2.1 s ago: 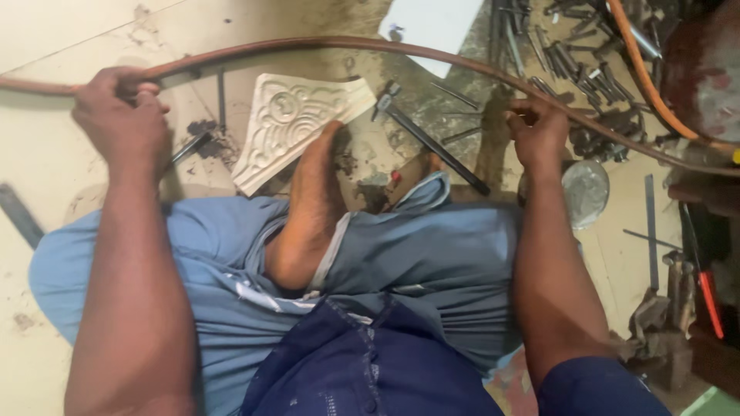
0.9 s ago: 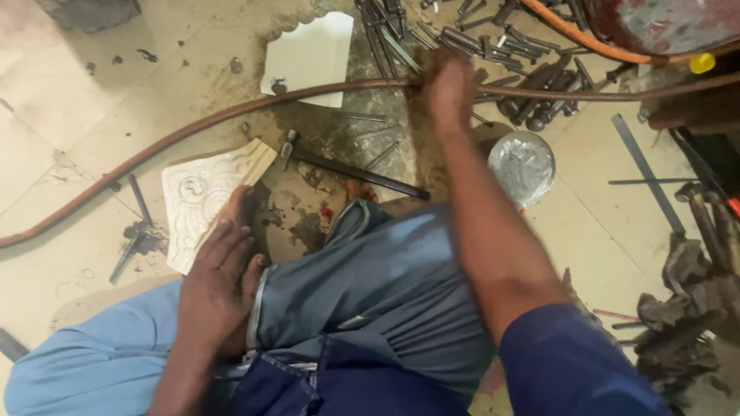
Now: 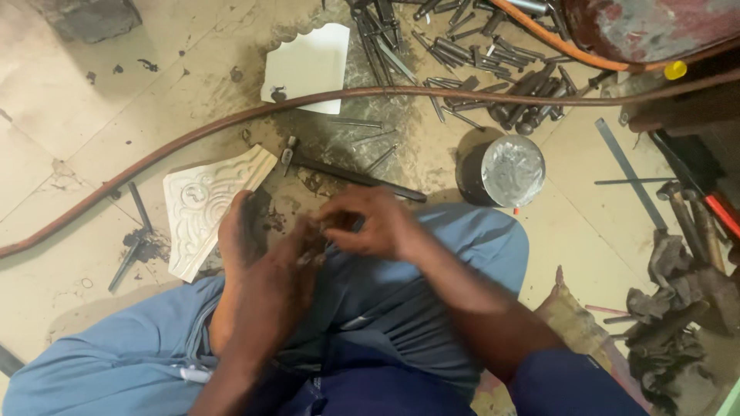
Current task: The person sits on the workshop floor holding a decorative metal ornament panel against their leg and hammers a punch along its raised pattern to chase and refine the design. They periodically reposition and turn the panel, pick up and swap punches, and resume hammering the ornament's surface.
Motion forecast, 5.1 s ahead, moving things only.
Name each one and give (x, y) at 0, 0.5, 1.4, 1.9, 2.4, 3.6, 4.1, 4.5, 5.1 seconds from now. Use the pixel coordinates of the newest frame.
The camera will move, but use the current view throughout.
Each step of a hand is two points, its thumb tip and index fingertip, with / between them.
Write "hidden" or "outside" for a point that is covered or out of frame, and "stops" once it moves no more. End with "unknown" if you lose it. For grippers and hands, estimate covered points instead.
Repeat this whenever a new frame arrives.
black-handled hammer: (347, 176) (347, 176) (347, 176) (347, 176) (347, 176) (347, 176) (347, 176) (347, 176) (330, 149)
slim steel punch: (318, 225) (261, 260) (248, 283) (244, 284) (238, 282) (243, 281) (63, 275) (100, 283) (178, 300)
left hand: (313, 261)/(306, 219) (261, 257)/(257, 248) (259, 285)/(249, 270) (251, 290)/(240, 274) (242, 286)/(234, 273) (251, 286)/(240, 270) (72, 288)/(62, 273) (187, 297)/(186, 265) (191, 293)/(181, 276)
right hand: (331, 233)/(323, 217) (334, 188)/(330, 168) (432, 84)/(450, 73) (460, 80)/(471, 56) (427, 83)/(443, 45) (516, 65)/(524, 60) (399, 189)/(402, 176) (278, 293)/(276, 256) (360, 157)/(360, 135)

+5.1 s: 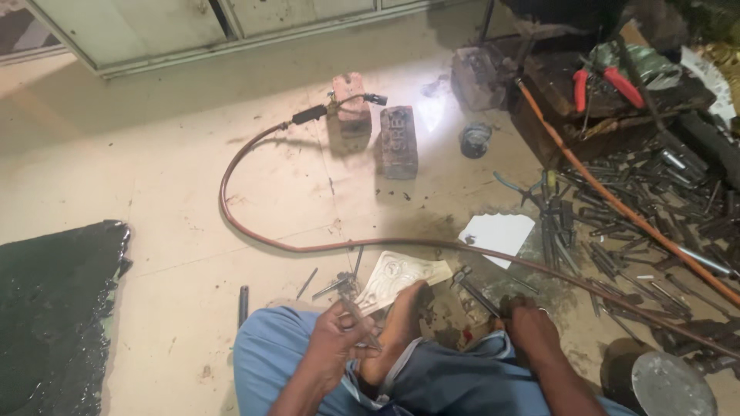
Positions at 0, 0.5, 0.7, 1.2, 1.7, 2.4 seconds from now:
black-handled hammer: (483, 299) (490, 297) (495, 293) (546, 314) (496, 325) (479, 322)
slim steel punch: (361, 324) (367, 323) (358, 314) (327, 271) (358, 258) (390, 253)
left hand: (372, 323)/(369, 311) (371, 320)/(369, 309) (364, 317)/(360, 310) (338, 266)/(334, 261) (365, 259)/(362, 255) (394, 260)/(389, 255)
right hand: (505, 318)/(511, 302) (496, 316)/(497, 297) (502, 304)/(509, 290) (535, 313)/(534, 310) (488, 334)/(495, 319) (470, 343)/(478, 318)

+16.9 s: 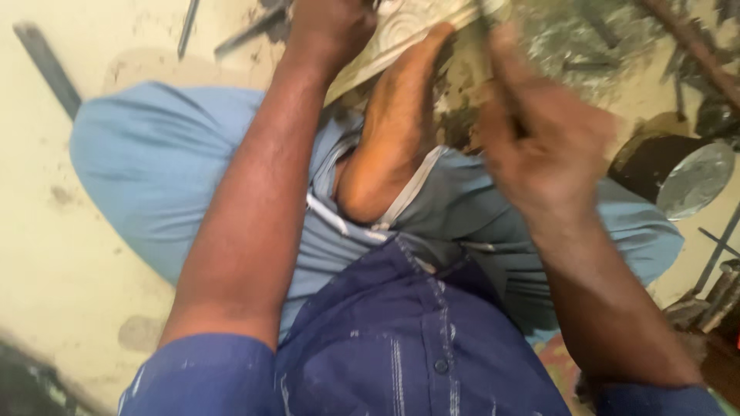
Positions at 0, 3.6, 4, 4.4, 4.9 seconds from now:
black-handled hammer: (495, 64) (490, 57) (475, 56) (574, 54) (562, 66)
right hand: (508, 83)/(524, 32) (491, 92)/(498, 46) (487, 94)/(490, 43) (563, 87)/(577, 49) (508, 39)/outside

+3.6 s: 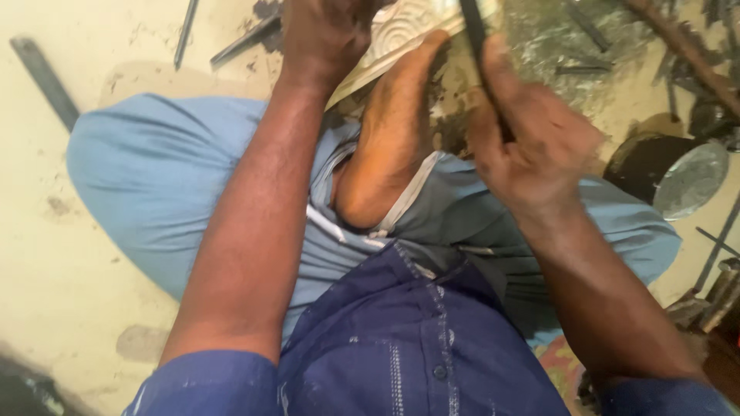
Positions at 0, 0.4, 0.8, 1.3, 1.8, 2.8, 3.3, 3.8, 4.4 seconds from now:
embossed metal ornament panel: (405, 25) (405, 25) (405, 25) (405, 25) (388, 30) (470, 175) (527, 374) (495, 369) (413, 267)
black-handled hammer: (483, 64) (468, 64) (565, 59) (554, 71) (545, 81) stops
right hand: (484, 98)/(490, 54) (481, 101)/(482, 51) (555, 92)/(568, 55) (501, 45)/(498, 8) outside (614, 205)/(649, 166) (680, 398)/(727, 352) (669, 407)/(692, 364) (577, 266)/(584, 219)

